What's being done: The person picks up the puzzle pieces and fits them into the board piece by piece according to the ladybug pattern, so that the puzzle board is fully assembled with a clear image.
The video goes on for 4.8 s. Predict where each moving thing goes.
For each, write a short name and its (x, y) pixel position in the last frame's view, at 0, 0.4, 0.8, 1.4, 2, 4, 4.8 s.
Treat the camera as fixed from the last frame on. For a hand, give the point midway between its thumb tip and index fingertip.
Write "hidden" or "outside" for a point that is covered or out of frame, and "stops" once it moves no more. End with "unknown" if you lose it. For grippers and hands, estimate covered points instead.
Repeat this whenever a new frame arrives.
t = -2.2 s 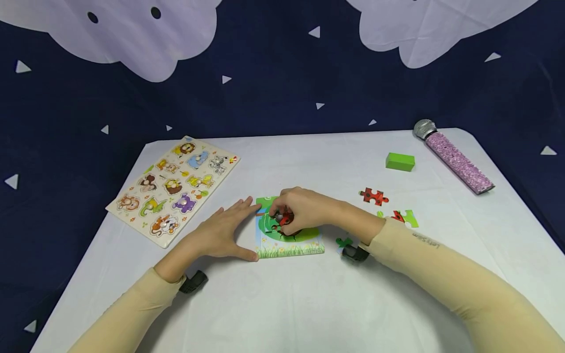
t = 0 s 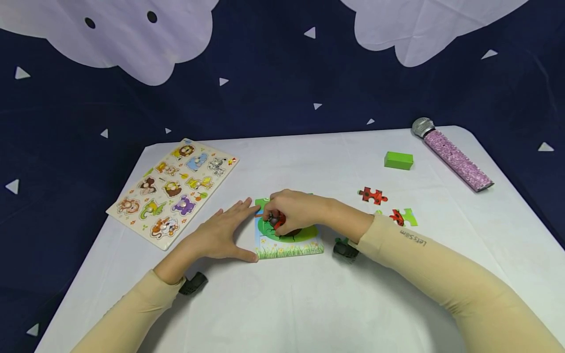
red spotted puzzle piece: (373, 195) (373, 195) (373, 195) (373, 195) hidden (363, 194) (360, 192)
right hand: (271, 230) (269, 228) (269, 228) (270, 228) (302, 204) (362, 194) (358, 185)

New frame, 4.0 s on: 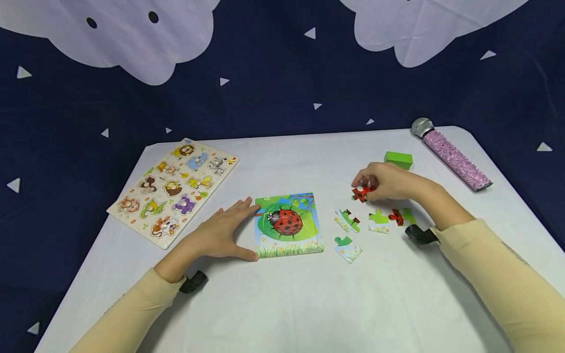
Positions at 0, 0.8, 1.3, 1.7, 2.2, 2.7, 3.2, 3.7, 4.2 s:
red spotted puzzle piece: (363, 193) (360, 192) (362, 191) (359, 190) (358, 191) (357, 192) (351, 191) (328, 197) (303, 211)
right hand: (362, 194) (358, 184) (358, 193) (356, 193) (358, 193) (357, 195) (352, 194) (331, 198) (307, 211)

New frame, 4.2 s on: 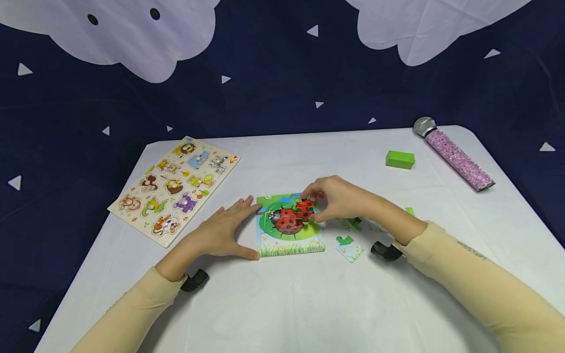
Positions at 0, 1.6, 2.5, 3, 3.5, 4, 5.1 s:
red spotted puzzle piece: (305, 210) (289, 219) stops
right hand: (309, 210) (290, 223) (290, 223) (289, 222) (295, 218) (311, 203) (369, 200)

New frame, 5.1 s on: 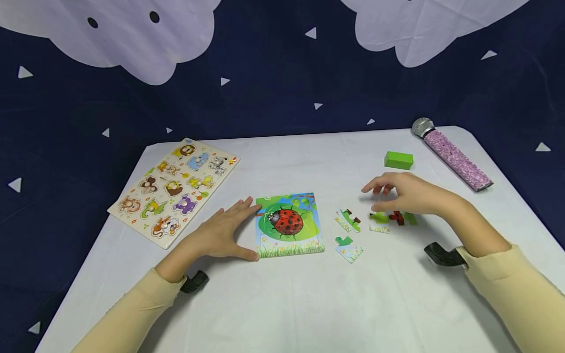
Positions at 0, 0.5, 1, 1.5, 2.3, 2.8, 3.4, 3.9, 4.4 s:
red and lime green puzzle piece: (403, 218) (403, 218) (403, 217) (402, 215) (398, 204) (382, 198) (358, 196) (333, 199) (311, 206)
right hand: (368, 201) (399, 212) (406, 218) (406, 219) (404, 208) (388, 203) (363, 200) (338, 202) (316, 209)

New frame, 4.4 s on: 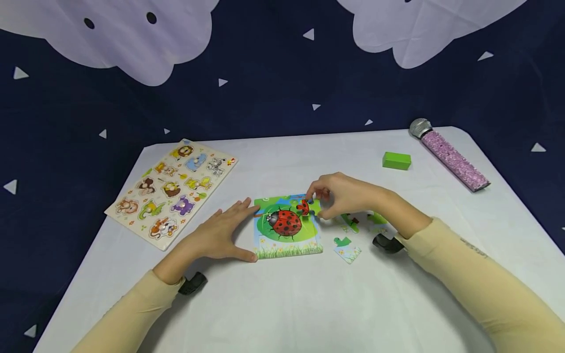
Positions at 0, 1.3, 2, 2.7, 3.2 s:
red and lime green puzzle piece: (309, 207) (305, 220) stops
right hand: (315, 210) (307, 225) stops

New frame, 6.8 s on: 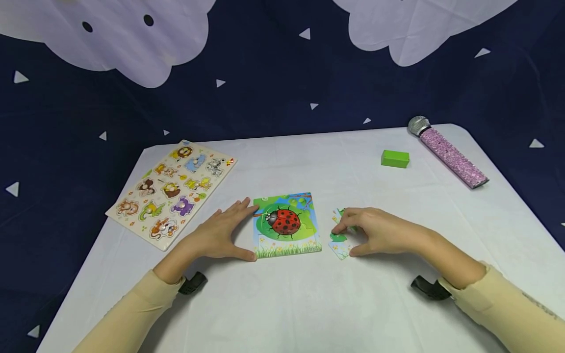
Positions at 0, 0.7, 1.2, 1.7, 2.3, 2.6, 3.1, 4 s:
pale blue and green corner puzzle piece: (340, 246) (339, 247) (339, 246) (340, 249) (324, 241) (309, 238) (288, 238) (268, 244)
right hand: (344, 246) (343, 247) (343, 246) (343, 248) (329, 242) (314, 239) (293, 240) (272, 242)

